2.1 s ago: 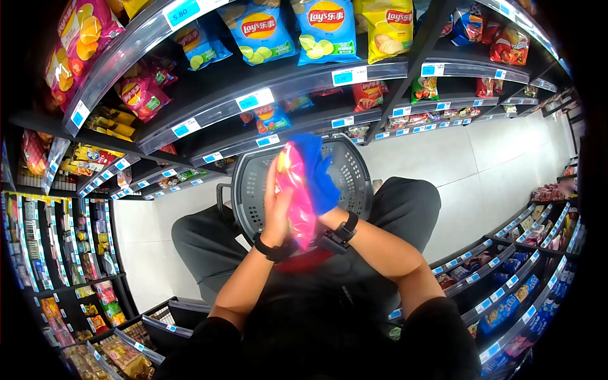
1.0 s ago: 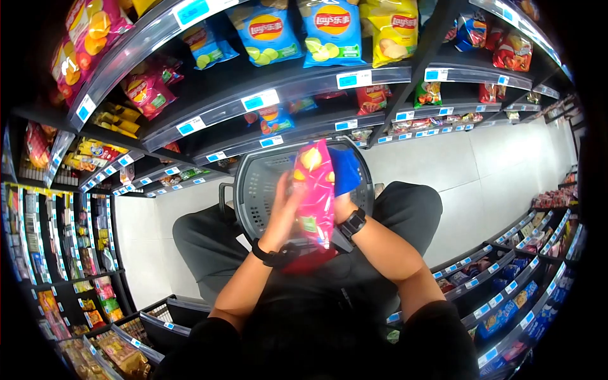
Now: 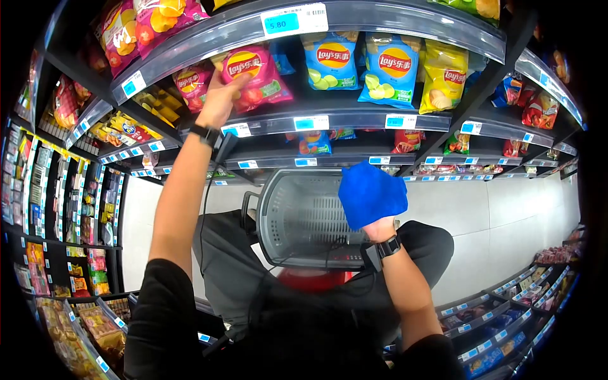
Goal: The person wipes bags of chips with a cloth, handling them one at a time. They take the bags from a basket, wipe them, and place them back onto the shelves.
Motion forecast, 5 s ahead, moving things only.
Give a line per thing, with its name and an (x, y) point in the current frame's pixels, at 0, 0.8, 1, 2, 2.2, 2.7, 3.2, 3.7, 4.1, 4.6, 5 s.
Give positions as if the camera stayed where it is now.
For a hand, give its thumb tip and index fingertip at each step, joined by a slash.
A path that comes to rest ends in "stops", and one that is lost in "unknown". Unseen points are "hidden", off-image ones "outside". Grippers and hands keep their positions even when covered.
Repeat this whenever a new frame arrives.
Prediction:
blue cloth: (372, 194) (379, 188) (373, 192) (317, 237) (318, 236) (340, 239) (325, 238) (333, 217) (329, 222) (322, 219) (323, 228)
left hand: (247, 76)/(239, 64) (222, 99)/(223, 89) (251, 174)/(258, 170) (307, 229)/(310, 227) (307, 233)/(311, 228) (300, 229)/(301, 223) (307, 234)/(306, 225) (315, 233)/(318, 217) (327, 231)/(326, 213) (318, 222)/(322, 208) (308, 217)/(314, 213)
right hand: (390, 179)/(367, 167) (397, 174)/(374, 163) (391, 177)/(367, 170) (326, 236)/(325, 231) (327, 244)/(326, 236) (337, 239)/(337, 228) (335, 245)/(329, 225) (341, 216)/(339, 206) (335, 218)/(338, 198) (319, 224)/(330, 203) (331, 213)/(330, 211)

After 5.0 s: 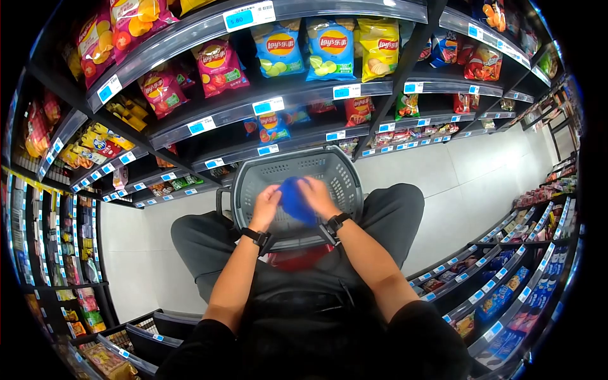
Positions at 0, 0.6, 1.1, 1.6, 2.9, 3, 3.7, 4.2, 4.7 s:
blue cloth: (296, 199) (285, 177) (286, 186) (287, 184) (283, 195) (283, 196) (282, 200) (285, 197) (286, 216)
left hand: (280, 192)/(285, 188) (247, 179)/(246, 184) (279, 181)/(280, 182) (284, 188)/(283, 177) (276, 188)/(279, 186) (276, 190)/(279, 188) (263, 191)/(264, 193) (283, 198)/(283, 197) (293, 205)/(291, 209)
right hand: (300, 183)/(299, 182) (330, 158)/(328, 157) (291, 180)/(287, 179) (290, 183)/(288, 175) (291, 194)/(290, 180) (292, 192)/(292, 182) (297, 195)/(293, 190) (297, 180)/(294, 181) (290, 190)/(291, 193)

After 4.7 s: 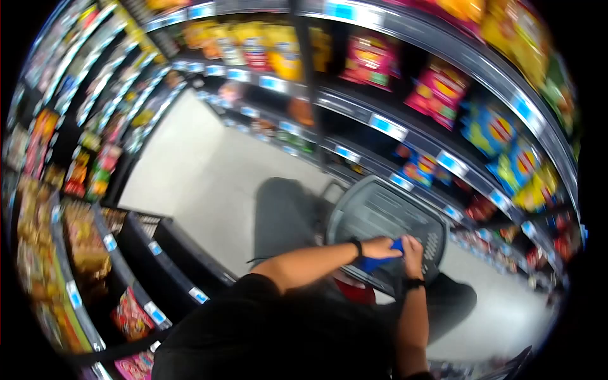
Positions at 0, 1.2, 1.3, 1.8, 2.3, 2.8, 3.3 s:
blue cloth: (384, 256) (401, 256) (410, 258) (435, 259) (441, 261) (441, 269) (444, 272)
gray shopping basket: (387, 235) (387, 235) (387, 235) (387, 235) (388, 237) (398, 245) (401, 248)
left hand: (399, 254)/(390, 252) (409, 236)/(409, 237) (418, 247)/(418, 243) (387, 238)/(389, 226) (331, 214)/(313, 201) (349, 217)/(336, 215) (347, 217)/(342, 218)
right hand: (404, 238)/(401, 240) (417, 253)/(410, 251) (432, 254)/(421, 248) (446, 253)/(439, 250) (447, 255)/(445, 255) (446, 265)/(446, 267) (449, 267)/(448, 269)

